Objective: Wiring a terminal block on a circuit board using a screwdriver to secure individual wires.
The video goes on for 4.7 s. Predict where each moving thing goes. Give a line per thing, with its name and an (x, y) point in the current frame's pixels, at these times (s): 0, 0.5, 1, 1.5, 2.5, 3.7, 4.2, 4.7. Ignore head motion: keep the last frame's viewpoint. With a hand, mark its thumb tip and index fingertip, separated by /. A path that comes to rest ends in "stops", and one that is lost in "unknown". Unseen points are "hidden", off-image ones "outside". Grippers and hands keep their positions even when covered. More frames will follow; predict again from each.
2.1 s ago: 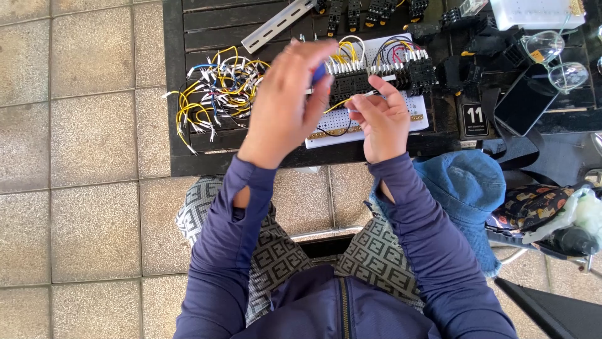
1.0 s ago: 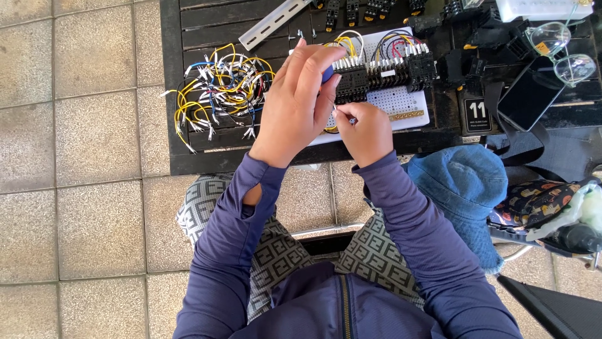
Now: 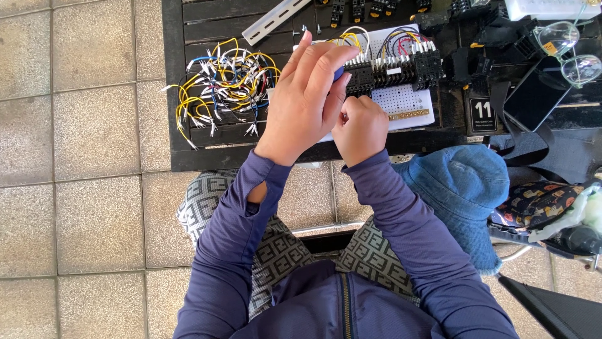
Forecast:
blue and orange screwdriver: (338, 73) (336, 72) (334, 72) (335, 73) hidden (344, 71) (340, 72) (321, 57)
left hand: (342, 73)/(352, 51) (339, 72)/(351, 49) (338, 71)/(349, 49) (340, 69)/(349, 48) (351, 65)/(360, 46) (351, 65)/(359, 42) (351, 67)/(353, 42) (300, 52)/(326, 52)
right hand: (348, 115)/(349, 122) (349, 114)/(348, 118) (347, 111)/(346, 120) (347, 112)/(346, 120) (342, 112)/(343, 118) (344, 108)/(345, 114) (340, 109)/(345, 115) (333, 112)/(334, 112)

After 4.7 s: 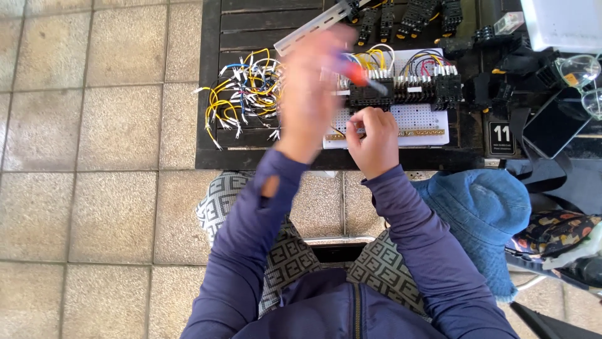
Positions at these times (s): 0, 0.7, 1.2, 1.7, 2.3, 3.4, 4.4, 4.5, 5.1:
blue and orange screwdriver: (353, 72) (247, 72) (303, 141) (368, 131) (314, 83) (328, 81) (348, 76) (344, 72) (334, 72)
black wire with white ends: hidden hidden (380, 105) (406, 104) (345, 123) (338, 119) hidden hidden hidden
left hand: (335, 65)/(357, 67) (254, 64)/(254, 61) (373, 111)/(374, 105) (391, 128)/(394, 129) (305, 63)/(293, 26) (334, 77)/(343, 46) (356, 74)/(358, 35) (356, 66)/(351, 41) (342, 70)/(342, 32)
right hand: (354, 124)/(356, 124) (351, 118)/(352, 118) (383, 107)/(381, 107) (417, 91)/(411, 92) (345, 121)/(347, 132) (342, 117)/(345, 127) (347, 123)/(352, 134) (346, 125)/(350, 131) (344, 126)/(346, 127)

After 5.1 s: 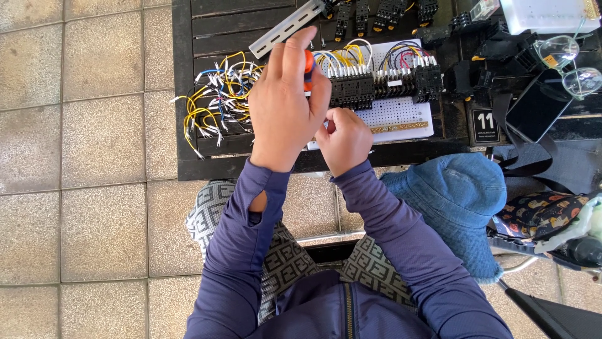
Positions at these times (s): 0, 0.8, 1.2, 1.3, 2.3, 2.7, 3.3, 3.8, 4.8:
blue and orange screwdriver: (308, 73) (308, 76) (309, 76) (309, 77) (309, 78) (308, 80) (325, 82) (316, 66) (313, 67)
left hand: (315, 72)/(311, 32) (328, 59)/(316, 39) (325, 63)/(320, 38) (324, 65)/(321, 37) (322, 65)/(316, 40) (321, 65)/(315, 39) (344, 72)/(340, 36) (318, 67)/(326, 32) (308, 75)/(320, 33)
right hand: (326, 125)/(328, 127) (322, 119)/(326, 126) (322, 119)/(327, 125) (322, 119)/(326, 124) (320, 121)/(326, 127) (323, 119)/(327, 123) (332, 117)/(333, 128) (322, 115)/(322, 119) (355, 142)/(379, 158)

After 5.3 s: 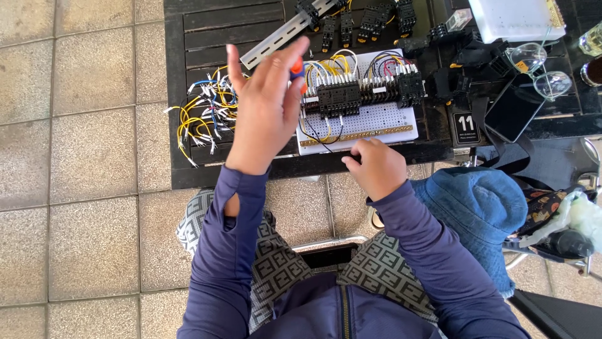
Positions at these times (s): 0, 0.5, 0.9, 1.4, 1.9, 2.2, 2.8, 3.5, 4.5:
blue and orange screwdriver: (297, 73) (312, 79) (340, 88) (343, 89) (354, 86) (357, 92) hidden hidden hidden
black wire with white ends: (332, 152) (336, 153) (348, 140) (342, 147) (352, 125) (360, 122) (343, 144) (353, 134) (356, 132)
left hand: (296, 78)/(303, 42) (310, 78)/(304, 50) (337, 87)/(345, 60) (338, 88)/(349, 61) (360, 90)/(363, 71) (358, 94)/(371, 60) (377, 78)/(382, 60) (390, 87)/(371, 74) (385, 88)/(391, 65)
right hand: (345, 158)/(357, 158) (344, 156)/(349, 157) (370, 121)/(372, 120) (365, 139)/(373, 126) (364, 119)/(367, 117) (369, 105)/(369, 104) (355, 127)/(359, 134) stops

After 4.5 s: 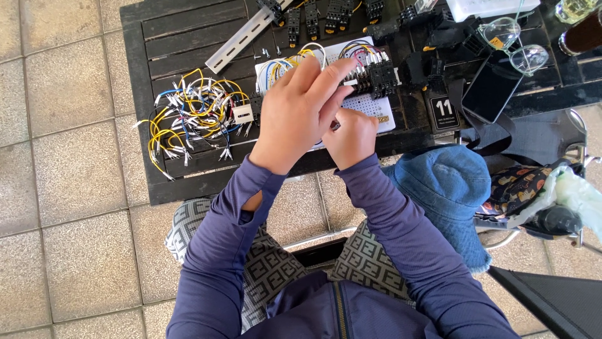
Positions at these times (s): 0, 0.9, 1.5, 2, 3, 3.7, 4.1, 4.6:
blue and orange screwdriver: hidden (325, 86) (327, 85) (334, 85) (332, 78) (335, 77) (334, 78) (328, 87)
left hand: (348, 85)/(350, 60) (340, 83)/(331, 30) (337, 85)/(334, 34) (342, 78)/(343, 58) (328, 79)/(344, 49) (326, 83)/(344, 47) (330, 83)/(346, 53) (329, 91)/(346, 56)
right hand: (331, 122)/(339, 133) (331, 119)/(341, 134) (330, 122)/(338, 134) (327, 122)/(338, 132) (327, 118)/(332, 93) stops

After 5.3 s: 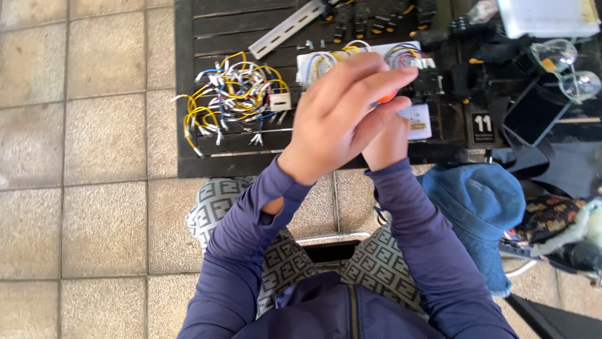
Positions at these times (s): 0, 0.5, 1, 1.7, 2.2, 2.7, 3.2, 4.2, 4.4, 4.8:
blue and orange screwdriver: (386, 96) (117, 57) (132, 43) (251, 63) (299, 75) (310, 72) (320, 65) (305, 70) stops
blue wire with white ends: hidden hidden (231, 90) (324, 127) (330, 129) (333, 124) (332, 121) (346, 127) (340, 129) (334, 128)
left hand: (402, 98)/(405, 74) (82, 74)/(100, 67) (102, 61)/(119, 58) (224, 40)/(205, 21) (309, 72)/(300, 48) (316, 73)/(321, 38) (321, 68)/(329, 16) (313, 76)/(307, 20) (328, 65)/(310, 51) (323, 58)/(311, 41)
right hand: (367, 115)/(378, 95) (243, 107)/(232, 89) (230, 87)/(231, 85) (325, 133)/(326, 126) (330, 132)/(328, 126) (330, 128)/(327, 123) (328, 128)/(326, 125) (337, 128)/(347, 136) (332, 123)/(338, 128) (328, 121)/(333, 125)

